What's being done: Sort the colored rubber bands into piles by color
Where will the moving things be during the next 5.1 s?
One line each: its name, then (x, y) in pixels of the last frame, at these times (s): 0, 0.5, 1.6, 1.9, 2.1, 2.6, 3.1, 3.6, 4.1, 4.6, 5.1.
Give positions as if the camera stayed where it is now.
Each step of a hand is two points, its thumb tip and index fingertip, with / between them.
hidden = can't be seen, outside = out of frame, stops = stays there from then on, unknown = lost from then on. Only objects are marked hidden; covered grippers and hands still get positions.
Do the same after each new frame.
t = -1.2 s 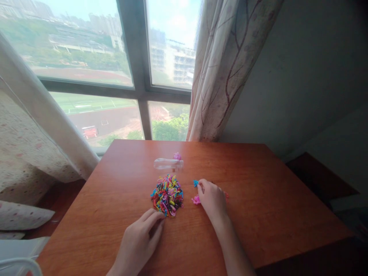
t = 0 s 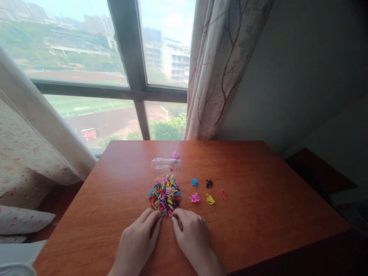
blue rubber band: (163, 215) (163, 215) (164, 215) (167, 216) (165, 202) (193, 181) hidden hidden hidden hidden hidden
red rubber band: hidden (167, 217) (169, 216) (171, 216) (172, 213) (175, 210) (182, 209) (223, 193) hidden hidden hidden
left hand: (159, 219)/(162, 217) (159, 220)/(161, 219) (159, 219)/(162, 220) (162, 217)/(165, 220) (163, 205)/(163, 206) (189, 180)/(189, 184) (182, 188)/(182, 189) (162, 223)/(164, 221) (161, 221)/(163, 221) (160, 221)/(163, 220) (160, 222)/(165, 219)
right hand: (177, 218)/(173, 220) (176, 218)/(172, 221) (172, 219)/(172, 221) (175, 217)/(172, 219) (176, 215)/(172, 217) (179, 214)/(173, 218) (185, 212)/(182, 215) (226, 196)/(225, 196) (212, 207)/(210, 209) (176, 221)/(173, 223) (176, 218)/(172, 225)

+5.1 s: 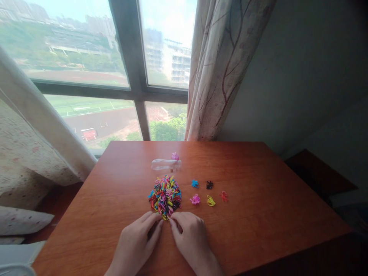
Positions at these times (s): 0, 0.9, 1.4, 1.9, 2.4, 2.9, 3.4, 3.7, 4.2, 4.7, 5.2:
yellow rubber band: hidden (168, 220) (167, 224) (166, 225) (185, 210) (213, 201) hidden hidden hidden hidden hidden
pink rubber band: hidden hidden hidden (165, 221) (164, 220) (165, 219) (171, 216) (190, 202) (193, 199) hidden hidden
left hand: (160, 224)/(165, 220) (161, 223)/(164, 222) (160, 224)/(167, 216) (160, 224)/(163, 224) (159, 223)/(163, 223) (159, 224)/(162, 225) (164, 221)/(169, 222) (184, 205)/(186, 209) (188, 202)/(190, 202) (159, 224)/(163, 222) (158, 225)/(163, 221)
right hand: (176, 220)/(172, 227) (177, 218)/(173, 224) (173, 225)/(172, 232) (173, 224)/(171, 230) (191, 214)/(188, 216) (215, 203)/(215, 204) (202, 212)/(197, 212) (197, 217)/(191, 220) (197, 219)/(191, 222) (188, 223)/(184, 225) (174, 227)/(170, 230)

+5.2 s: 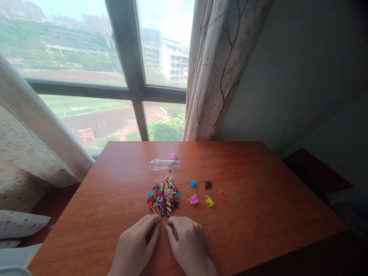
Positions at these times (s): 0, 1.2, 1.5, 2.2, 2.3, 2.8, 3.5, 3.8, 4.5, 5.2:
yellow rubber band: (165, 221) (210, 201) (209, 201) hidden hidden hidden hidden hidden hidden hidden
black rubber band: hidden hidden hidden hidden hidden (169, 220) (180, 216) (208, 189) hidden hidden
right hand: (172, 228)/(169, 231) (213, 203)/(211, 205) (211, 202)/(210, 203) (182, 222)/(177, 227) (181, 223)/(176, 227) (179, 224)/(176, 229) (187, 217)/(182, 223) (212, 192)/(210, 194) (197, 206)/(192, 205) (184, 223)/(178, 224)

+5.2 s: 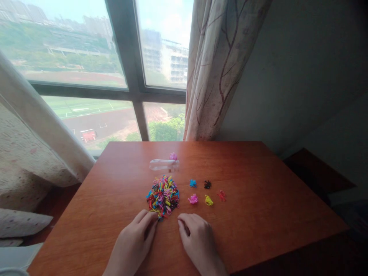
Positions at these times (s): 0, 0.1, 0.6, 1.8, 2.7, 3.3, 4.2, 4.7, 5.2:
blue rubber band: (160, 219) (160, 219) (160, 218) (193, 181) hidden hidden hidden hidden hidden
black rubber band: hidden hidden (158, 226) (158, 226) (157, 226) (157, 227) (207, 185) hidden hidden
left hand: (155, 222)/(159, 223) (155, 221)/(158, 223) (156, 221)/(159, 222) (190, 179)/(191, 182) (168, 203)/(170, 203) (155, 221)/(157, 219) (154, 222)/(158, 219) (155, 221)/(159, 219) (158, 220)/(160, 219)
right hand: (183, 222)/(177, 223) (184, 221)/(177, 224) (184, 222)/(178, 224) (185, 222)/(177, 224) (183, 222)/(178, 226) (162, 233)/(159, 236) (211, 187)/(208, 188) (202, 199)/(197, 200) (180, 226)/(176, 230)

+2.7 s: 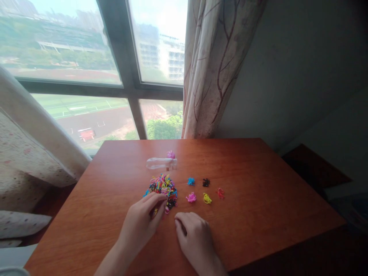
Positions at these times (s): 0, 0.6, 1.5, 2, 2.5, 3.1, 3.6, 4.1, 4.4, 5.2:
black rubber band: (155, 226) (154, 227) (205, 183) hidden hidden hidden hidden hidden hidden hidden
red rubber band: hidden hidden hidden hidden hidden hidden (165, 217) (216, 195) (221, 194) hidden
red rubber band: hidden hidden hidden hidden hidden (158, 214) (162, 218) (163, 217) (165, 217) (203, 193)
left hand: (164, 203)/(167, 203) (152, 221)/(155, 219) (151, 222)/(155, 219) (151, 221)/(156, 219) (155, 220)/(157, 219) (155, 219)/(157, 219) (160, 221)/(162, 221) (159, 222)/(163, 221) (159, 224)/(163, 222) (198, 197)/(200, 199)
right hand: (181, 221)/(176, 225) (160, 233)/(156, 236) (209, 185)/(206, 186) (200, 197)/(195, 199) (178, 225)/(173, 229) (179, 225)/(174, 231) (173, 226)/(168, 226) (215, 200)/(212, 200) (224, 197)/(222, 197) (204, 213)/(199, 215)

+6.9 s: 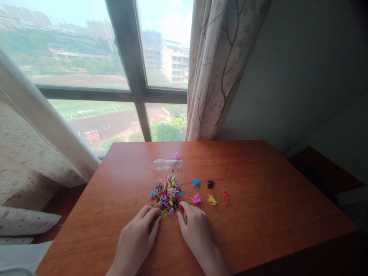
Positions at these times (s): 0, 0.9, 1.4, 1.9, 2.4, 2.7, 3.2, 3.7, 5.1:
small tangle of mixed rubber bands: hidden (171, 209) (170, 210) (170, 208) (165, 212) stops
left hand: (158, 217)/(161, 214) (160, 221)/(164, 219) (159, 223)/(164, 221) (161, 223)/(164, 220) (161, 219)/(161, 210) (162, 216)/(165, 214) (161, 216)/(164, 216) (163, 216)/(164, 213) (161, 215)/(161, 217)
right hand: (182, 214)/(178, 207) (179, 209)/(175, 211) (178, 211)/(173, 208) (178, 208)/(175, 208) (170, 215)/(167, 214) (169, 217)/(166, 217) (171, 217)/(169, 219) (175, 218)/(172, 221) (172, 216)/(168, 212)

